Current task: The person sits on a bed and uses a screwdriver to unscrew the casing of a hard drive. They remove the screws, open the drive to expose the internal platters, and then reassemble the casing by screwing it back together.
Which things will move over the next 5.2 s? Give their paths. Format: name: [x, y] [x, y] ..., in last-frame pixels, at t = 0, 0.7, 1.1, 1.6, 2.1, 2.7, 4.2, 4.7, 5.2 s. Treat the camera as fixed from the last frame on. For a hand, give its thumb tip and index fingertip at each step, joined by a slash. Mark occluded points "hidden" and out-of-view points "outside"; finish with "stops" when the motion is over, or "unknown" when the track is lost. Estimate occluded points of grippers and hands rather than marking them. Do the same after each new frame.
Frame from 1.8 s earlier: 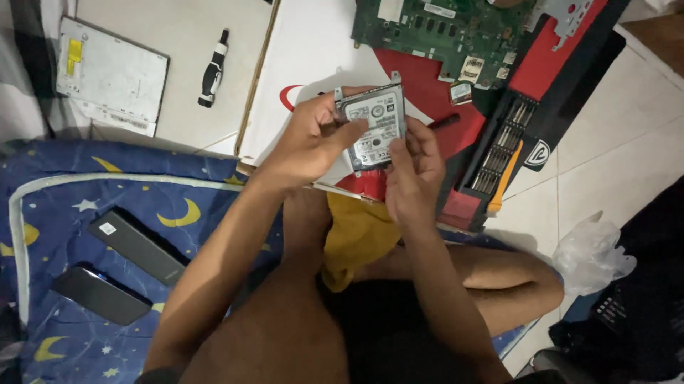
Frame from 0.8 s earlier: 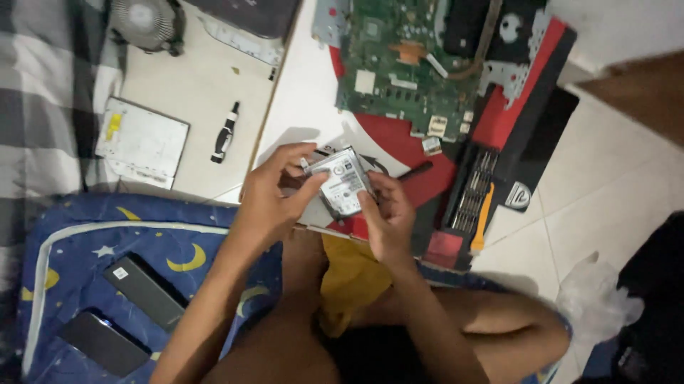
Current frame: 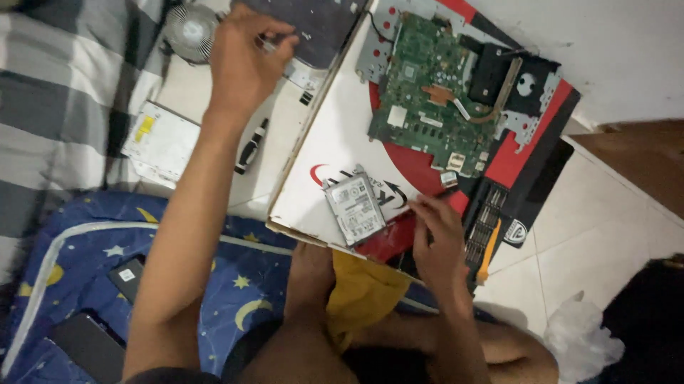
slim black precision screwdriver: [433, 199] [394, 237] [366, 264] [370, 266] [369, 265] [413, 269] [432, 289] [427, 212] [404, 197]
left hand: [293, 40]/[293, 29] [326, 220]/[331, 221] [324, 218]/[331, 219] [326, 219]/[332, 219] [328, 224]/[335, 226] [351, 264]/[352, 250] [352, 266]/[347, 256] [368, 198]/[377, 189] [357, 193]/[367, 183]
right hand: [421, 215]/[410, 203] [397, 235]/[403, 230] [368, 269]/[358, 253] [372, 265]/[360, 249] [371, 265]/[360, 251] [407, 266]/[429, 262] [424, 284]/[438, 282] [410, 215]/[418, 206] [395, 196]/[399, 191]

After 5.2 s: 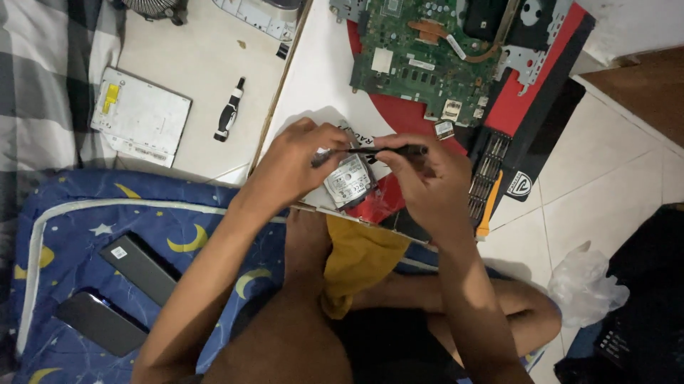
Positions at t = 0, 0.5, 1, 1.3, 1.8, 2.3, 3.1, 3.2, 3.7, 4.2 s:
slim black precision screwdriver: [387, 150] [384, 148] [383, 150] [378, 136] [381, 144] stops
left hand: [343, 153]/[352, 141] [342, 154]/[348, 150] [337, 153]/[344, 152] [333, 154]/[343, 141] [338, 169]/[341, 161] [330, 169]/[332, 157] [323, 173]/[334, 156] stops
right hand: [381, 151]/[385, 146] [375, 149]/[378, 141] [374, 152]/[377, 146] [361, 142]/[366, 133] [361, 147]/[370, 139] [358, 148]/[376, 142] [351, 145]/[374, 144] [352, 143]/[375, 144] [365, 141]/[380, 142] [361, 141]/[379, 142]

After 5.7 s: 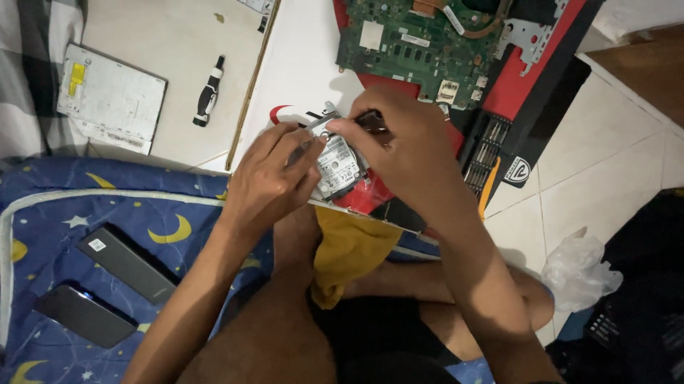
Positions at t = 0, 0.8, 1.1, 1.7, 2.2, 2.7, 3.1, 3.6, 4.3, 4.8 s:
silver laptop hard drive: [332, 159] [331, 158] [331, 157] [335, 152] [334, 148] stops
slim black precision screwdriver: [358, 124] [367, 121] [377, 120] [396, 102] [415, 109] [412, 108] [403, 107] [399, 109] [394, 108] [394, 116]
left hand: [310, 157]/[320, 141] [311, 158]/[320, 142] [310, 158]/[320, 141] [314, 152]/[321, 141] [319, 156]/[327, 134] [323, 157]/[327, 133] [321, 155]/[327, 135] [315, 153]/[324, 136] [322, 154]/[328, 137] [325, 154]/[328, 137]
right hand: [330, 126]/[352, 128] [347, 119]/[363, 120] [356, 114]/[376, 118] [404, 75]/[413, 74] [444, 78]/[441, 88] [437, 80]/[437, 90] [423, 86]/[427, 93] [417, 89]/[421, 95] [409, 88]/[409, 101] [407, 97]/[401, 134]

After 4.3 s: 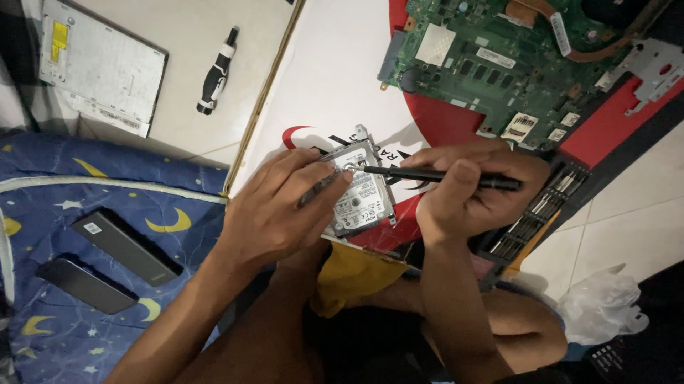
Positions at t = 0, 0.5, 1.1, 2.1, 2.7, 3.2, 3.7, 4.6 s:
silver laptop hard drive: [355, 189] [356, 188] [352, 194] [337, 212] [338, 209] [341, 202] [345, 202] [337, 210]
slim black precision screwdriver: [440, 176] [438, 180] [405, 215] [367, 195] [375, 183] [367, 185] [358, 180] hidden
left hand: [337, 193]/[347, 176] [340, 191]/[347, 176] [337, 189]/[343, 180] [333, 229]/[338, 194] [339, 227]/[337, 191] [344, 226]/[345, 189] [347, 218]/[348, 184] [340, 237]/[341, 189]
right hand: [470, 165]/[463, 160] [465, 178]/[442, 194] [370, 246]/[386, 229] [389, 208]/[377, 198] [396, 197]/[383, 180] [364, 196]/[392, 199] [367, 190]/[398, 201] [379, 171]/[401, 174]

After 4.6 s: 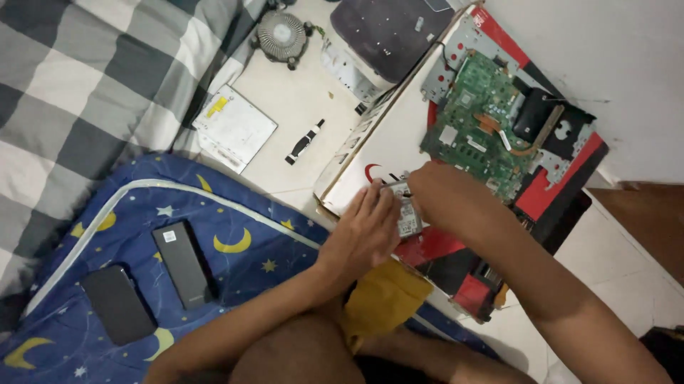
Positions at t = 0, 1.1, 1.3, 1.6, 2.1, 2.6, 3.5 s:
left hand: [400, 228]/[401, 198] [386, 208]/[392, 186] [393, 208]/[395, 188] [399, 225]/[399, 197] [394, 228]/[396, 200] stops
right hand: [415, 201]/[428, 205] [421, 200]/[431, 207] [429, 202]/[432, 199] [431, 198]/[433, 189] [417, 206]/[414, 194] [411, 201]/[418, 194] [419, 203]/[416, 197]

